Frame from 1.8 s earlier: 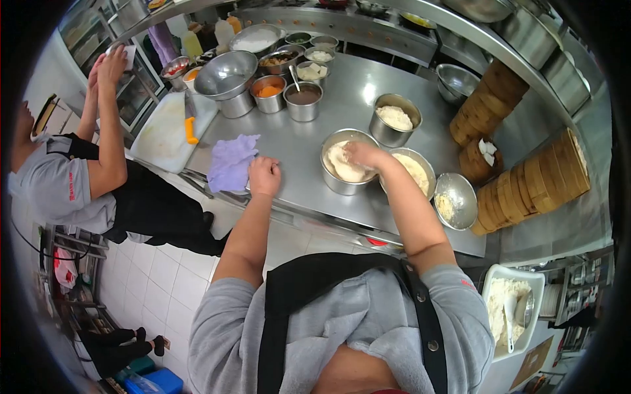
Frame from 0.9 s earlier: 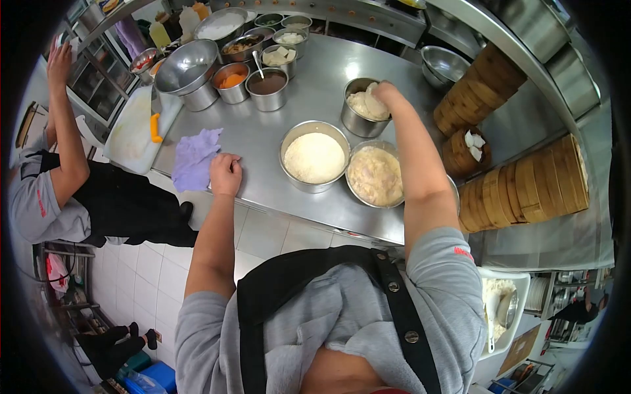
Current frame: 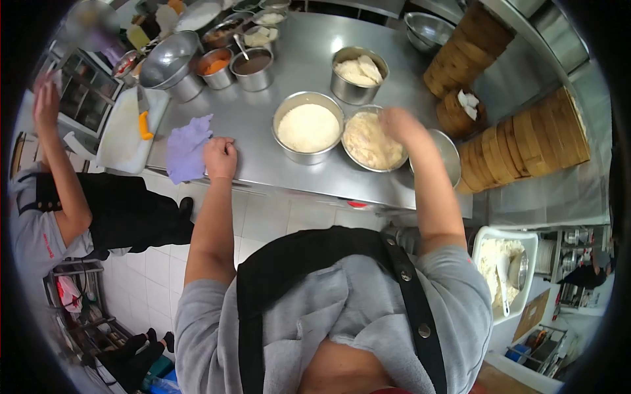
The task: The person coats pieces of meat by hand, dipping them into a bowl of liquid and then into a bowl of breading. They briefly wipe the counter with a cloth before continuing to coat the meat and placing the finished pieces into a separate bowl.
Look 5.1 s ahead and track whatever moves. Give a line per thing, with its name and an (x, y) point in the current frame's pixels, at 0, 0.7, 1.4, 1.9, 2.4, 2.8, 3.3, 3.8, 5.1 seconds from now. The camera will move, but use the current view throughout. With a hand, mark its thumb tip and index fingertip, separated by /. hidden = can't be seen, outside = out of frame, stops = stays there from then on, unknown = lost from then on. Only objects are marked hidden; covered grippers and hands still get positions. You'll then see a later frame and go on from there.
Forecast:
battered piece of meat: hidden hidden (376, 129) (377, 126) (377, 133) (386, 119) (298, 123) stops
right hand: (384, 126)/(382, 121) (392, 123)/(391, 114) (384, 132)/(378, 118) (388, 116)/(380, 108) (382, 133)/(377, 128) (397, 113)/(387, 106) (307, 130)/(298, 117) (295, 141)/(300, 118) (293, 142)/(295, 135)

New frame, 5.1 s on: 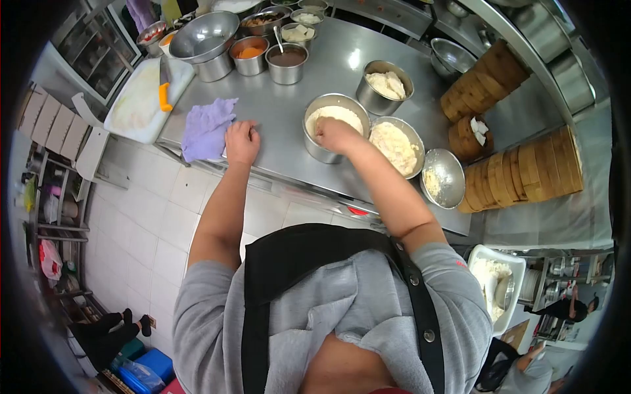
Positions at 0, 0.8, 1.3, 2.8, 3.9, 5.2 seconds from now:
battered piece of meat: (323, 125) (325, 129) (326, 132) (326, 140) (330, 134) (331, 135)
steel pot of breaded meat: (384, 89) (381, 92) (366, 95) stops
left hand: (252, 131)/(253, 124) (373, 102)/(370, 100) (275, 97)/(273, 84) (265, 131)/(256, 118) (262, 131)/(254, 120) (261, 134)/(258, 124)
right hand: (319, 139)/(320, 132) (307, 143)/(306, 135) (333, 133)/(325, 123) (326, 136)/(319, 127) (332, 128)/(324, 124) (332, 135)/(326, 125)

